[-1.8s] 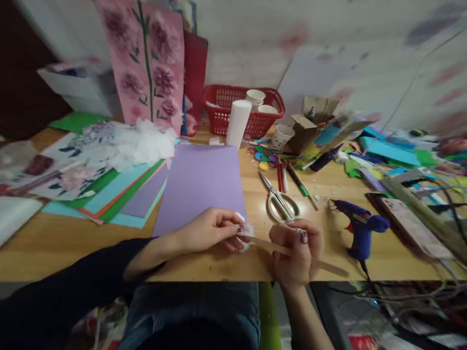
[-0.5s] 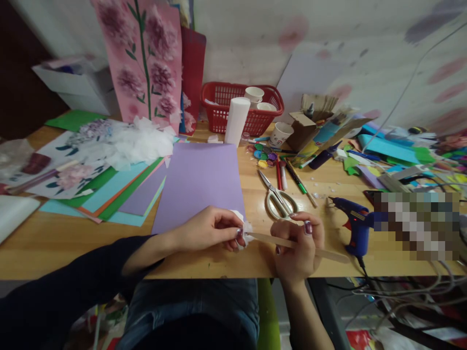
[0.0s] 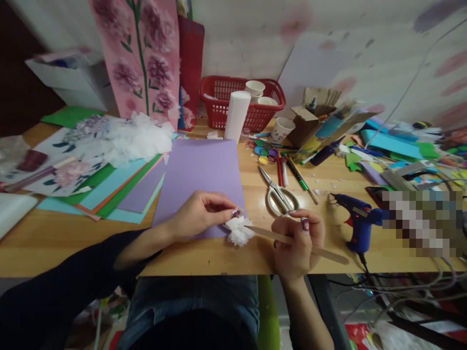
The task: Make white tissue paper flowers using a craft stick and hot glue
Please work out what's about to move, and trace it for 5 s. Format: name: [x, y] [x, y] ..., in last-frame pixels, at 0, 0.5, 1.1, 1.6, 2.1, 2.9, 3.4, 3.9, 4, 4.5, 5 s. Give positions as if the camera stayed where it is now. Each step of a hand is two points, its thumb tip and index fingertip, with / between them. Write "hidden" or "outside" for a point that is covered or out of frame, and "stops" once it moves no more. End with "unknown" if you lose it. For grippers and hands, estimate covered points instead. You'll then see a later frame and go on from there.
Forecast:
wooden craft stick: [296, 243] [283, 243] [286, 239] [290, 241] [287, 245] [282, 245] [281, 245] [286, 243] stops
small white tissue square: [238, 223] [236, 225] [241, 228] [242, 229] [241, 232] [240, 231] hidden hidden hidden hidden hidden
left hand: [237, 217]/[239, 214] [233, 221]/[235, 220] [237, 227]/[238, 229] [238, 233]/[233, 237] [242, 233]/[229, 240] [243, 233]/[233, 239] [239, 254]/[233, 254] [205, 233]/[187, 250] [192, 221]/[175, 241] [104, 150]/[108, 139] [167, 156]/[165, 154]
right hand: [302, 219]/[291, 218] [276, 219]/[267, 214] [280, 215]/[272, 211] [283, 217]/[274, 213] [275, 221]/[269, 217] [270, 222]/[266, 216] [270, 223]/[266, 215] [281, 220]/[275, 213] [282, 219]/[276, 213] stops

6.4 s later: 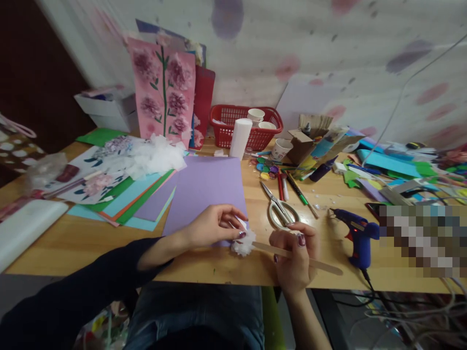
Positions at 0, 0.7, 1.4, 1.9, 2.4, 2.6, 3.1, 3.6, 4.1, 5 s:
wooden craft stick: [296, 258] [303, 255] [296, 255] [295, 255] [286, 251] [287, 251] [287, 248] [288, 252] [283, 251] [298, 253]
small white tissue square: [244, 227] [240, 222] [245, 237] [245, 235] [241, 231] [241, 234] [243, 235] [243, 236] [241, 237] hidden
left hand: [245, 237]/[245, 223] [246, 235]/[246, 218] [248, 239]/[252, 221] [248, 240]/[249, 218] [239, 227]/[241, 208] [241, 231]/[241, 208] [239, 234]/[245, 214] [238, 237]/[249, 224] [235, 233]/[244, 220] [214, 224]/[232, 212]
right hand: [299, 234]/[290, 230] [308, 231]/[301, 229] [300, 232]/[290, 229] [300, 233]/[291, 230] [283, 229]/[275, 225] [285, 229]/[276, 226] [284, 226]/[276, 222] [284, 230]/[277, 226] [274, 231]/[269, 225] [302, 230]/[293, 227]

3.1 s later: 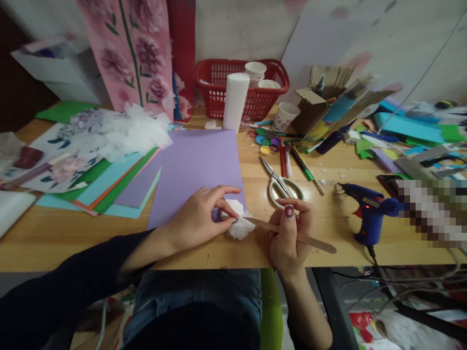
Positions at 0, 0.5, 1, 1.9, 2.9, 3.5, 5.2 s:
wooden craft stick: [290, 233] [292, 239] [285, 237] [304, 240] [313, 237] [309, 235] [326, 216]
purple paper sheet: [198, 175] [198, 175] [198, 175] [198, 175] [204, 185] [203, 183] [185, 186]
white tissue paper flower: [239, 220] [239, 220] [239, 220] [239, 220] [235, 219] [239, 218] [248, 197]
left hand: [235, 218]/[241, 195] [233, 222]/[246, 207] [230, 218]/[239, 203] [205, 208]/[226, 194] [200, 224]/[220, 183] [193, 175]/[191, 152] [216, 204]/[217, 176]
right hand: [287, 209]/[278, 204] [287, 214]/[278, 209] [275, 214]/[269, 207] [310, 213]/[298, 209] [323, 215]/[306, 208] [319, 211]/[302, 208] [385, 259]/[331, 234]

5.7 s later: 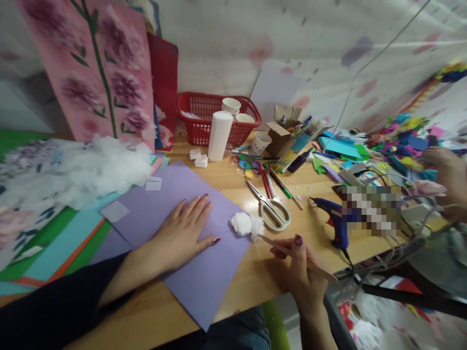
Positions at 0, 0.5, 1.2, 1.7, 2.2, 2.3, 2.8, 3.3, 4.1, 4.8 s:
wooden craft stick: [297, 258] [290, 256] [278, 252] [273, 257] [275, 263] [276, 265] [278, 265] [281, 259] [279, 261] [296, 264]
small white tissue square: hidden [146, 169] [226, 232] [227, 249] [227, 256] [229, 257] [228, 247] [230, 244] [229, 252] [256, 244]
left hand: [216, 237]/[211, 207] [151, 174]/[158, 172] [224, 230]/[226, 216] [232, 239]/[233, 226] [232, 241]/[232, 240] [234, 243]/[230, 240] [230, 247]/[231, 231] [230, 253]/[230, 230] [229, 254]/[233, 226] [247, 244]/[255, 220]

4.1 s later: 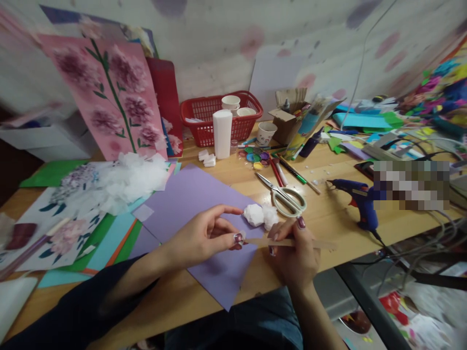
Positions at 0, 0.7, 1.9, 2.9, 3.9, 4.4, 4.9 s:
wooden craft stick: [290, 243] [312, 246] [313, 242] [305, 245] [294, 248] [294, 248] [293, 242]
small white tissue square: [242, 238] [268, 230] [282, 227] [266, 230] [263, 227] stops
left hand: [241, 240]/[243, 215] [259, 231]/[264, 207] [264, 234]/[283, 228] [265, 237]/[257, 233] [258, 238]/[254, 236] [251, 236]/[260, 231] [248, 235]/[253, 239]
right hand: [299, 219]/[278, 242] [318, 227]/[292, 240] [308, 221]/[291, 237] [298, 229]/[285, 238] [291, 235]/[281, 242] [290, 235]/[280, 242] [287, 229]/[279, 235]

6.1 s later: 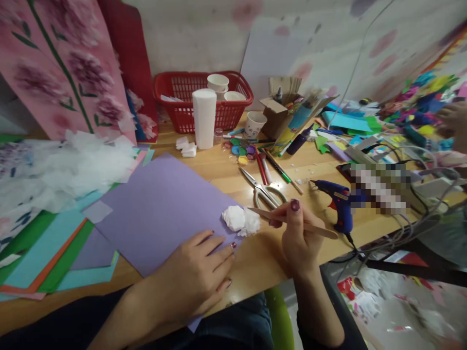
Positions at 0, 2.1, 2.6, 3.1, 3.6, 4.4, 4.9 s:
wooden craft stick: [292, 221] hidden hidden [221, 248] [201, 233] [191, 225] [194, 227]
blue hot glue gun: [340, 199] [340, 199] [340, 199] [340, 199] [337, 194] [308, 214] [298, 223]

